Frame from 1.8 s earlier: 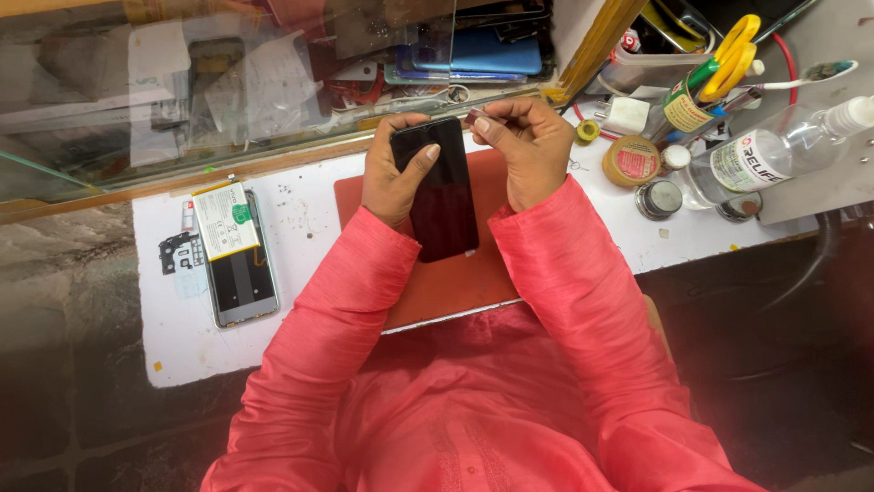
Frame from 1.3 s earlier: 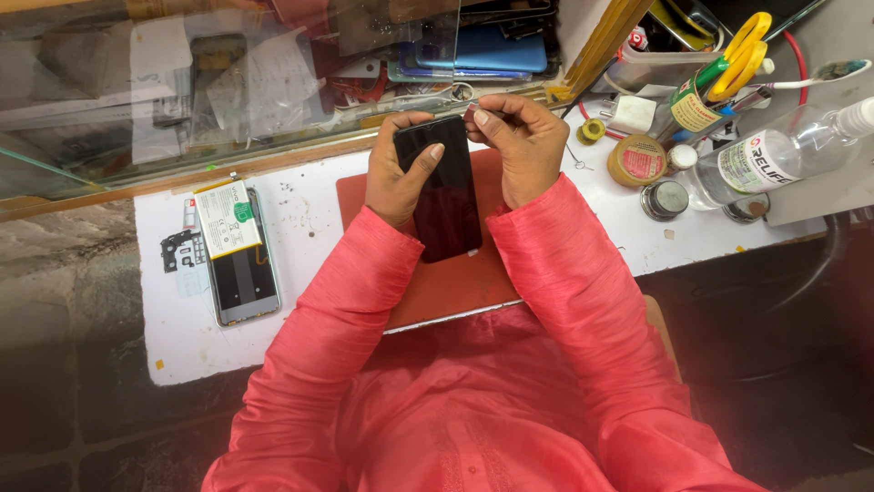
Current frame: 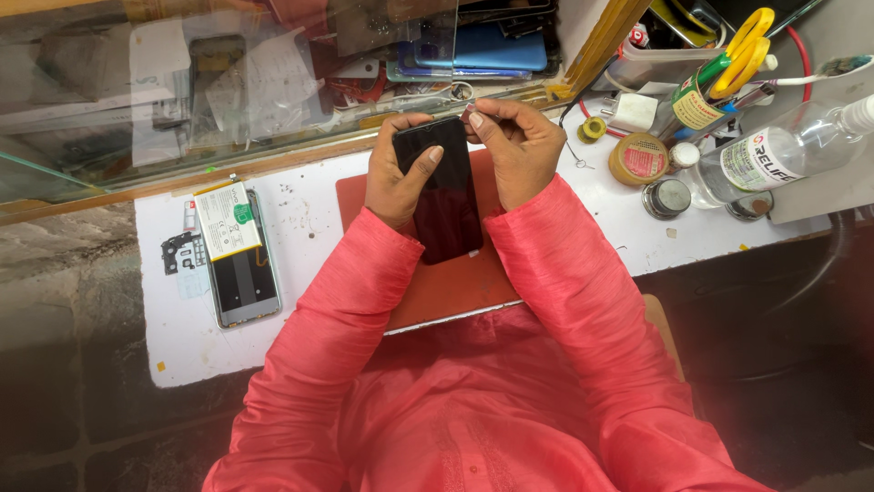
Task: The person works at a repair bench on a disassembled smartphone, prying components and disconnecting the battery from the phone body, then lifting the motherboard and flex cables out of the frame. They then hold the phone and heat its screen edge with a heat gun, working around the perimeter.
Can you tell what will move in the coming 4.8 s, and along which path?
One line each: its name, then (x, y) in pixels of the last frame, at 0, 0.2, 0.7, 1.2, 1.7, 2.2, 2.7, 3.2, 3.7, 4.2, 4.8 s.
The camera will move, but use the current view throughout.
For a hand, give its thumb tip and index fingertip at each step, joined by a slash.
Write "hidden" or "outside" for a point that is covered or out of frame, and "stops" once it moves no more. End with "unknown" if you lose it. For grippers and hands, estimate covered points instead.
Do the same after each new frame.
small thin metal blade: (466, 112) (465, 114) (463, 114) (463, 115) (463, 119) (463, 122) (463, 129) (456, 134) (455, 133) (452, 132) (461, 136)
left hand: (439, 150)/(426, 122) (438, 152)/(426, 123) (438, 155)/(426, 127) (437, 155)/(423, 127) (441, 160)/(426, 129) (441, 159)/(426, 129) (455, 168)/(426, 135) (468, 173)/(455, 144) (445, 161)/(443, 137) (427, 150)/(443, 131) (445, 165)/(450, 142)
right hand: (477, 117)/(479, 102) (476, 119)/(476, 106) (474, 114)/(472, 101) (472, 122)/(472, 107) (474, 121)/(468, 106) (471, 126)/(471, 110) (473, 134)/(474, 118) (465, 141)/(465, 123) (462, 142)/(460, 123) (463, 149)/(465, 127) (478, 149)/(467, 127)

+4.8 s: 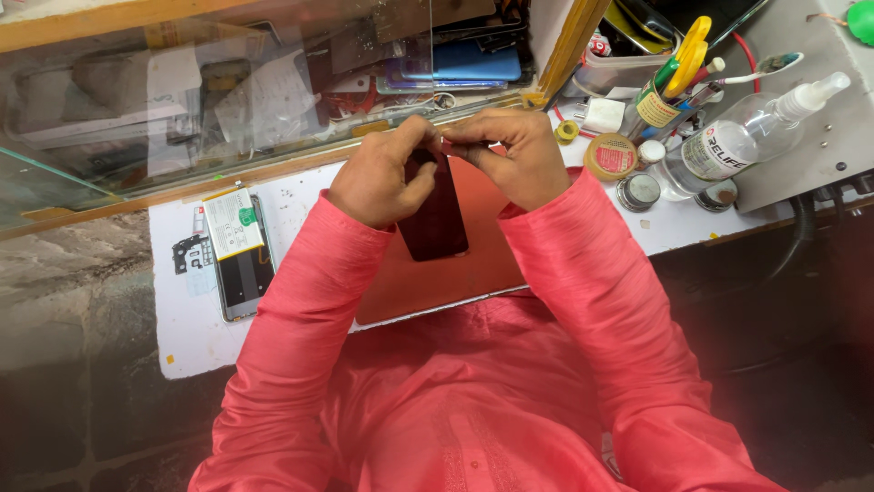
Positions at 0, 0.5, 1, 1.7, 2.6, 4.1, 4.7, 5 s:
black smartphone: (430, 202) (437, 203) (438, 202) (447, 208) stops
small thin metal blade: (442, 139) (452, 141) (454, 141) (531, 160) hidden hidden hidden hidden
left hand: (429, 166)/(431, 145) (444, 163)/(440, 147) (455, 149)/(436, 151) (474, 151)/(450, 155) (469, 137)/(449, 154) (472, 145)/(453, 159) stops
right hand: (458, 151)/(447, 131) (468, 155)/(460, 137) (467, 160)/(464, 140) (535, 162)/(538, 151) (481, 188)/(487, 165) (467, 185)/(473, 178) stops

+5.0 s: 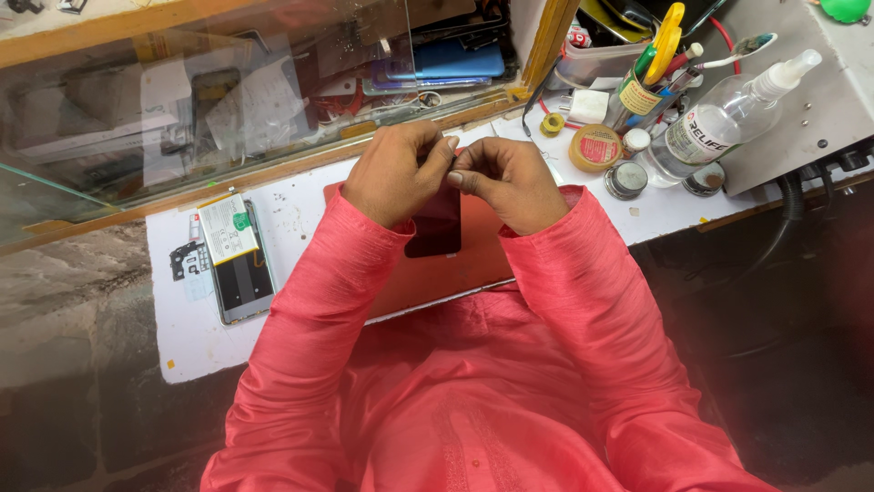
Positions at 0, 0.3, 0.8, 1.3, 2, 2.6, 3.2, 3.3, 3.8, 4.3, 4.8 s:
black smartphone: (434, 205) (434, 205) (432, 204) (429, 202) (426, 198) (415, 198) (416, 203) (416, 203) (416, 205) (416, 204) (422, 193)
clear black-rimmed screen protector: (434, 209) (434, 209) (433, 212) (430, 218) (429, 221) (460, 230) (503, 160) (508, 131) (453, 45) stops
left hand: (453, 140)/(436, 155) (451, 138)/(439, 152) (443, 129)/(435, 150) (433, 126)/(431, 155) (410, 135)/(430, 149) (395, 173)/(390, 132) (394, 170)/(390, 138) (394, 169)/(389, 137) (394, 171)/(389, 140) (396, 171)/(382, 140) (389, 170)/(369, 149)
right hand: (455, 180)/(459, 176) (455, 181)/(457, 177) (456, 180)/(459, 175) (457, 184)/(458, 174) (466, 186)/(466, 182) (471, 242)/(473, 223) (526, 174)/(531, 139) (528, 148)/(541, 112) (463, 11)/outside (496, 92)/(497, 64) (516, 227)/(515, 206)

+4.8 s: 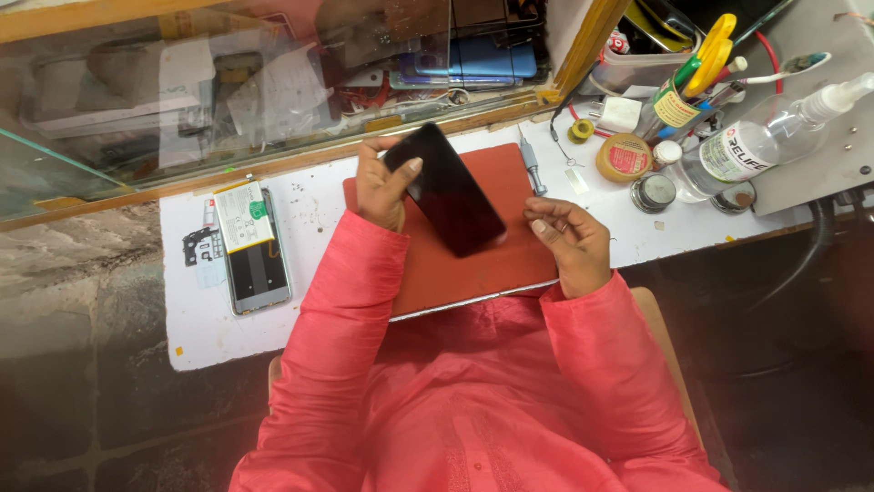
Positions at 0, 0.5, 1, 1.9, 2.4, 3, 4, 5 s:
black smartphone: (445, 189) (440, 187) (416, 212) (424, 213) (420, 214) (433, 209) (431, 217) (424, 220)
black heat gun with hose: hidden hidden hidden outside (632, 355) (465, 337) (456, 331) (445, 325)
left hand: (414, 164)/(394, 141) (400, 188)/(371, 171) (383, 233)/(367, 208) (382, 232)/(377, 208) (372, 236)/(370, 209) (378, 229)/(380, 202) (338, 148)/(414, 196) (338, 156)/(411, 197)
right hand: (538, 228)/(538, 207) (496, 250)/(500, 224) outside outside (646, 400)/(664, 352) (463, 363)/(482, 331) (453, 355)/(470, 326) (443, 352)/(463, 322)

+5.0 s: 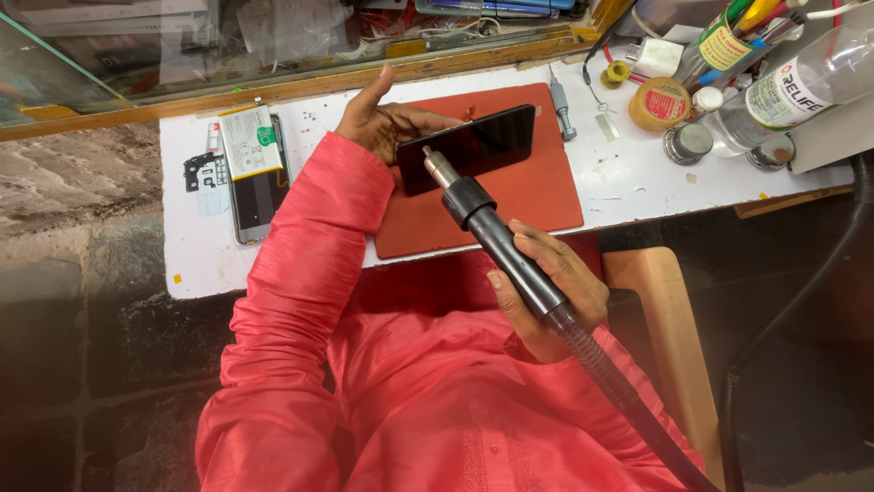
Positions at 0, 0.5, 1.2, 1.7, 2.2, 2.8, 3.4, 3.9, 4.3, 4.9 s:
black heat gun with hose: (500, 241) (511, 236) (502, 242) (494, 240) (529, 232) (565, 221) (485, 249) (478, 252) (474, 258) (475, 260)
left hand: (384, 68)/(454, 124) (408, 139)/(462, 127) (413, 117)/(460, 124) (411, 116)/(457, 124) (407, 121)/(458, 125) (406, 119)/(458, 127) stops
right hand: (494, 271)/(521, 236) (508, 266)/(534, 234) (497, 273)/(525, 240) (491, 272)/(518, 237) (526, 260)/(556, 229) (559, 252)/(589, 223) (488, 282)/(513, 247) (479, 282)/(499, 248) (478, 285)/(494, 251) (477, 286)/(494, 254)

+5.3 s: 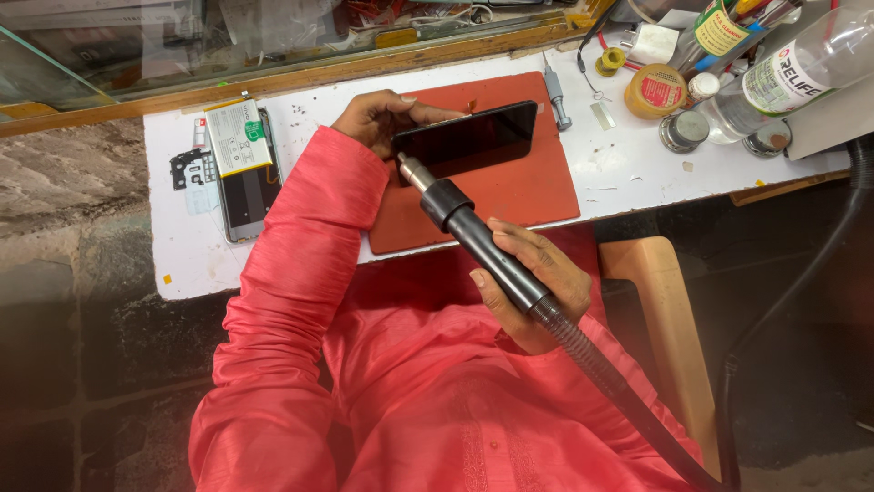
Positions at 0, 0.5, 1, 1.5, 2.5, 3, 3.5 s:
black heat gun with hose: (477, 239) (481, 230) (500, 225) (511, 224) (536, 216) (555, 216) (575, 214)
left hand: (404, 100)/(444, 115) (403, 97)/(448, 116) (402, 99)/(446, 115) (397, 99)/(435, 116) (395, 132)/(452, 121) (404, 157)/(455, 124) (408, 156)/(457, 125)
right hand: (479, 270)/(499, 234) (483, 264)/(506, 227) (498, 255)/(523, 222) (509, 254)/(535, 220) (534, 247)/(562, 214) (554, 245)/(585, 214) (570, 241)/(602, 210)

